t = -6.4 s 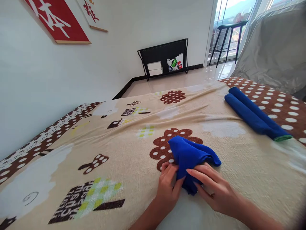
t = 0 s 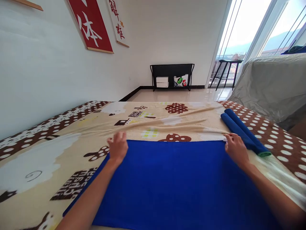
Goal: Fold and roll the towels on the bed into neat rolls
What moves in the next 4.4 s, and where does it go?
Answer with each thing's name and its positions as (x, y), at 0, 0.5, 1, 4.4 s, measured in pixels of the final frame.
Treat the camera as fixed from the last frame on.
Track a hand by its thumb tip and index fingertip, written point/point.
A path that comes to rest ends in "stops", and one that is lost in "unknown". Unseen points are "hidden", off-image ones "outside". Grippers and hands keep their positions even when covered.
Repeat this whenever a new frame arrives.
left hand: (130, 140)/(133, 134) (131, 148)/(128, 141) (172, 151)/(173, 140) (86, 206)/(84, 184)
right hand: (221, 142)/(218, 134) (218, 150)/(217, 141) (180, 154)/(180, 144) (259, 215)/(255, 187)

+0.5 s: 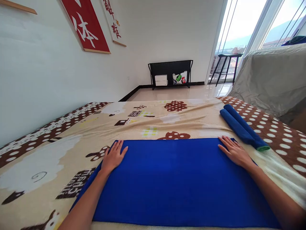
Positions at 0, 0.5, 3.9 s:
left hand: (130, 147)/(127, 140) (171, 148)/(171, 137) (90, 203)/(86, 183)
right hand: (217, 146)/(215, 137) (179, 151)/(178, 142) (255, 206)/(252, 180)

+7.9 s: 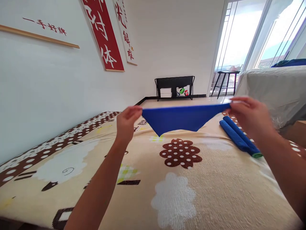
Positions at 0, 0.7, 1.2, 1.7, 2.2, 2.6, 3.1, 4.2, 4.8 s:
blue towel: (181, 119) (184, 174) (184, 177) (185, 181) (184, 179) (183, 177) (182, 169) stops
left hand: (143, 114)/(142, 111) (150, 202)/(148, 201) (145, 213)/(142, 210) (145, 211)/(146, 206) (155, 206)/(158, 187) (165, 165)/(165, 154) (169, 148)/(170, 142) (160, 140)/(158, 138) (172, 142)/(174, 136)
right hand: (231, 105)/(227, 102) (229, 211)/(230, 199) (238, 221)/(239, 209) (240, 215)/(244, 206) (216, 213)/(216, 192) (194, 166)/(194, 154) (188, 151)/(185, 144) (198, 140)/(200, 140) (185, 144)/(182, 138)

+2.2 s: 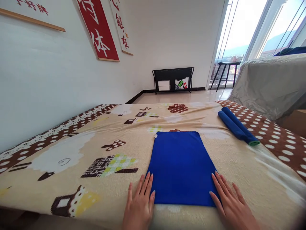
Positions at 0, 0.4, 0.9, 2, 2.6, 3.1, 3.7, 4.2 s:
blue towel: (181, 166) (180, 165) (180, 158) (180, 159) (180, 157) (180, 161) stops
left hand: (153, 191)/(155, 175) (163, 154)/(162, 144) (167, 138)/(168, 133) (158, 131)/(156, 129) (169, 132)/(172, 127) (162, 136)/(160, 130) (160, 156)/(161, 146) (172, 182)/(172, 165)
right hand: (212, 197)/(213, 177) (191, 155)/(191, 143) (186, 140)/(183, 134) (196, 130)/(198, 130) (182, 134)/(180, 129) (192, 137)/(194, 130) (199, 162)/(197, 148) (188, 186)/(186, 168)

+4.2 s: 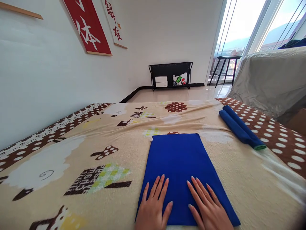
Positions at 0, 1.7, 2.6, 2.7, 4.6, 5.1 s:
left hand: (170, 200)/(171, 180) (134, 225)/(144, 217) (137, 214)/(143, 209) (138, 216)/(145, 213) (141, 220)/(148, 206) (136, 210)/(144, 206)
right hand: (189, 205)/(187, 183) (237, 227)/(228, 215) (234, 215)/(224, 206) (234, 220)/(221, 211) unknown

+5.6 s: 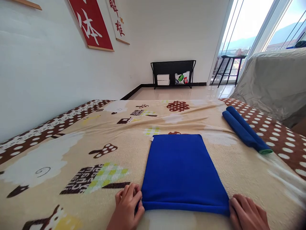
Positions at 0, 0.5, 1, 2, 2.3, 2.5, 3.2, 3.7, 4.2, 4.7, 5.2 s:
left hand: (137, 199)/(140, 199) (166, 208)/(171, 201) (151, 209)/(155, 195) (143, 203)/(145, 204) (151, 197)/(156, 186) (172, 203)/(178, 188) (157, 197)/(162, 180) (143, 204)/(145, 204) (141, 209)/(152, 201) (138, 199)/(144, 196) (172, 204)/(179, 195)
right hand: (231, 208)/(230, 202) (197, 219)/(187, 205) (218, 218)/(212, 196) (225, 208)/(225, 207) (213, 201)/(205, 186) (196, 205)/(185, 188) (208, 202)/(204, 183) (224, 205)/(224, 203) (227, 209)/(220, 199) (229, 199)/(225, 198) (200, 212)/(187, 197)

